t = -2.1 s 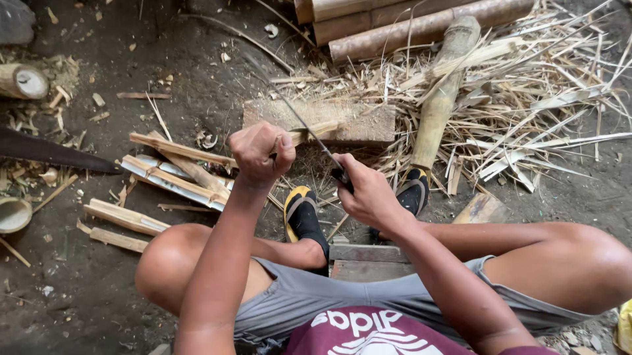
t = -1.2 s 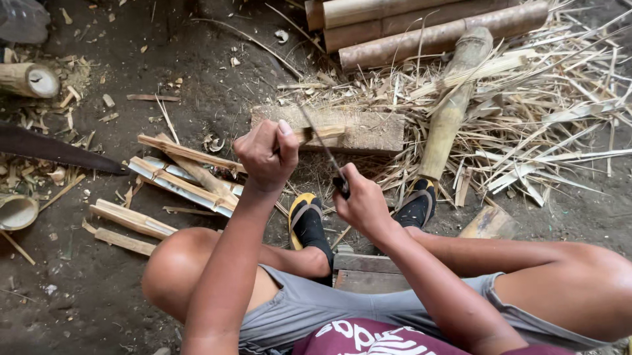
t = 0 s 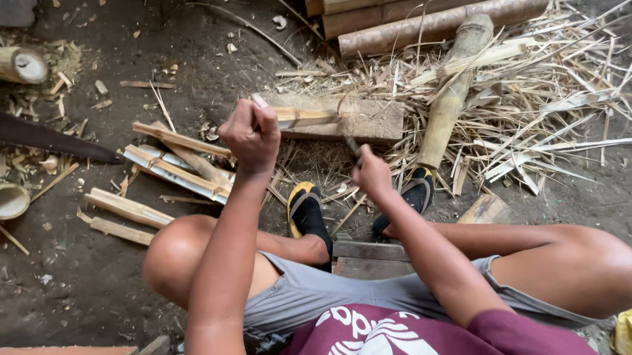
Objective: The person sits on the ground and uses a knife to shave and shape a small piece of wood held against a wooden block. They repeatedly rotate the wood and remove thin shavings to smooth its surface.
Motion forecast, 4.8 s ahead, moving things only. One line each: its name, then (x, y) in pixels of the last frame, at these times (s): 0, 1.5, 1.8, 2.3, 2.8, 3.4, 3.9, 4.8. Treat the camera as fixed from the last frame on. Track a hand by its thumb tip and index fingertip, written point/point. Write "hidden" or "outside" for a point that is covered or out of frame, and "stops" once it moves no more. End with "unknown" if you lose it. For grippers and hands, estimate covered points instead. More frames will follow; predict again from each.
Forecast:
long dark-bladed knife: (345, 128) (310, 100) (326, 112) (347, 119) (353, 128) (334, 112) (328, 103) (340, 117)
pale bamboo stick: (296, 117) (289, 105) (289, 111) (296, 112) (313, 105) (321, 124) (308, 109) (297, 105)
left hand: (254, 107)/(261, 124) (252, 82)/(264, 109) (248, 83)/(260, 109) (252, 81)/(262, 107) (311, 81)/(300, 66) (299, 121)/(292, 110) (278, 102)/(274, 92) (270, 94)/(271, 89)
right hand: (359, 171)/(362, 161) (336, 171)/(344, 159) (344, 158)/(353, 147) (360, 162)/(367, 154) (362, 171)/(367, 165) (346, 177)/(355, 165) (345, 167)/(353, 159) (359, 170)/(365, 165)

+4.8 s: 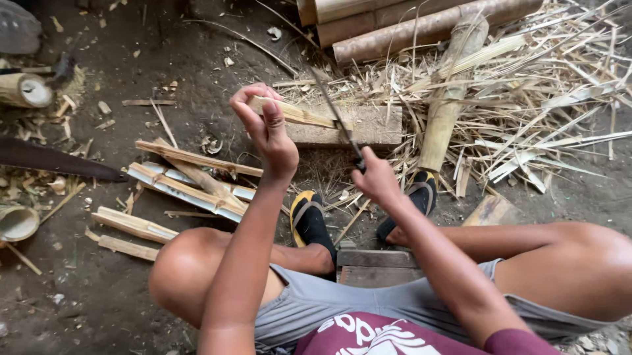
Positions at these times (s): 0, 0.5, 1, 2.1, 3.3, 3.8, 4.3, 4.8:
long dark-bladed knife: (339, 121) (349, 125) (325, 114) (322, 116) (293, 110) (328, 131) (291, 109) (295, 110)
pale bamboo stick: (293, 113) (314, 126) (313, 147) (305, 133) (282, 114) stops
left hand: (265, 104)/(266, 99) (303, 118)/(295, 113) (313, 149)/(292, 140) (281, 127)/(275, 124) (259, 108)/(253, 103) (253, 105)/(250, 104) (253, 98)/(246, 96) (258, 99)/(256, 100)
right hand: (361, 173)/(366, 167) (367, 171)/(371, 162) (356, 187)/(364, 176) (341, 168)/(351, 158) (328, 166)/(334, 153) (337, 167)/(345, 155) (327, 169)/(332, 153) (329, 170)/(337, 162)

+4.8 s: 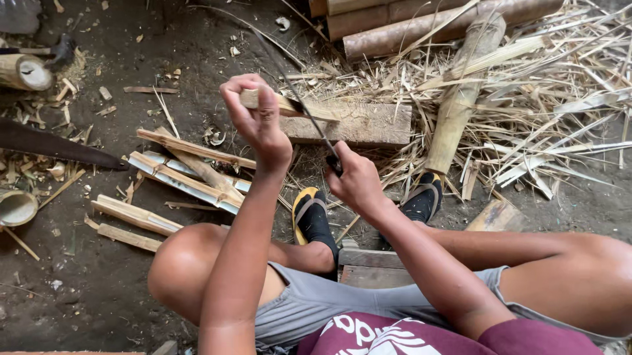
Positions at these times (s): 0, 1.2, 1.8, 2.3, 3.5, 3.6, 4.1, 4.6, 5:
long dark-bladed knife: (300, 103) (340, 118) (373, 131) (370, 144) (318, 106) (301, 99) (337, 119) (344, 122) (345, 121)
pale bamboo stick: (287, 106) (286, 104) (330, 158) (303, 110) (297, 112) (292, 114) (295, 112) (300, 122) (290, 113)
left hand: (262, 92)/(260, 91) (253, 81)/(247, 80) (337, 108)/(345, 115) (317, 92)/(313, 85) (254, 80)/(270, 91) (263, 94)/(276, 105) (253, 94)/(266, 105) (255, 92)/(270, 104) (236, 88)/(250, 99)
right hand: (333, 165)/(341, 157) (355, 161)/(360, 149) (373, 168)/(380, 165) (370, 182)/(378, 172) (339, 164)/(346, 152) (334, 171)/(341, 161) (340, 157)/(350, 145) (347, 153)/(356, 138) (348, 160)/(357, 150)

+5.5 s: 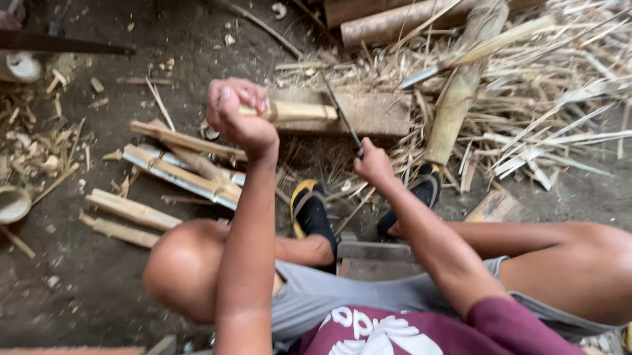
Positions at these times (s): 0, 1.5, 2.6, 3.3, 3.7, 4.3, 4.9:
long dark-bladed knife: (344, 118) (333, 125) (310, 107) (342, 116) (328, 106) (311, 120) (343, 121)
pale bamboo stick: (286, 110) (283, 110) (279, 113) (280, 105) stops
right hand: (351, 164)/(359, 153) (336, 163)/(344, 154) (341, 163)/(345, 155) (351, 157)/(357, 145) (340, 154)/(347, 143) (332, 163)/(336, 150) (342, 166)/(350, 158)

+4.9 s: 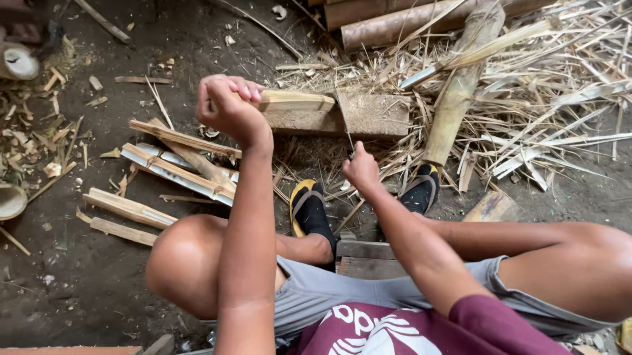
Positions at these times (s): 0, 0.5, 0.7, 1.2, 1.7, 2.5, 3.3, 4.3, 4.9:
long dark-bladed knife: (344, 118) (341, 111) (328, 115) (318, 112) (350, 127) (329, 110) (348, 116) (332, 105) (335, 103)
pale bamboo stick: (278, 101) (282, 97) (274, 101) (274, 96) (284, 84) (285, 95) (284, 93) (290, 91) (290, 87)
left hand: (222, 84)/(233, 97) (222, 66)/(250, 91) (225, 71)/(240, 92) (225, 74)/(240, 87) (258, 46)/(262, 41) (254, 71)/(257, 72) (247, 67)/(248, 64) (262, 69)/(254, 63) (268, 66)/(253, 60)
right hand: (343, 163)/(351, 155) (347, 154)/(356, 145) (345, 167)/(352, 159) (340, 166)/(347, 159) (359, 170)/(365, 163) (339, 159)/(347, 149) (352, 162)/(360, 152) (342, 148)/(350, 139) (359, 160)/(359, 148)

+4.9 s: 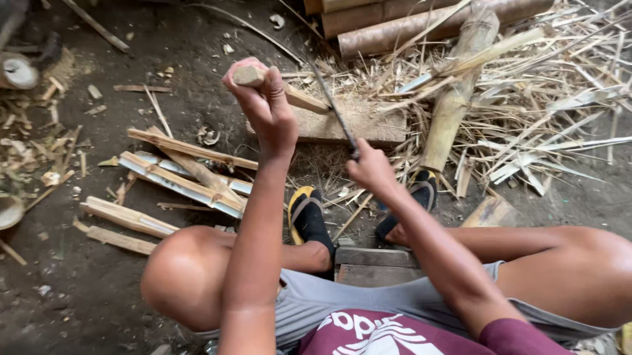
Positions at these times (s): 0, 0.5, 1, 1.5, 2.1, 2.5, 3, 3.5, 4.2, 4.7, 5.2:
long dark-bladed knife: (334, 108) (300, 101) (303, 100) (293, 97) (345, 118) (336, 122) (350, 118) (349, 122) (331, 122) (375, 126) (317, 95)
pale bamboo stick: (289, 94) (285, 100) (285, 92) (283, 95) (277, 95) (275, 96) (280, 97) (278, 103) (286, 85) (283, 58) (266, 70)
left hand: (267, 73)/(253, 67) (259, 75)/(241, 70) (260, 71)/(239, 63) (269, 79)/(263, 78) (257, 70)/(254, 71) (262, 75)/(254, 73) (264, 74)/(257, 74) (256, 87)/(252, 88) (276, 64)/(277, 71) (321, 73)/(305, 62) (281, 91)/(275, 90)
right hand: (358, 165)/(358, 153) (330, 164)/(334, 153) (339, 164)/(345, 157) (329, 170)/(334, 153) (357, 155)/(361, 143) (347, 158)/(351, 146) (356, 158)/(359, 150) (354, 160)/(362, 150) (351, 173)/(357, 166) (369, 164)/(373, 162) (317, 143)/(321, 137)

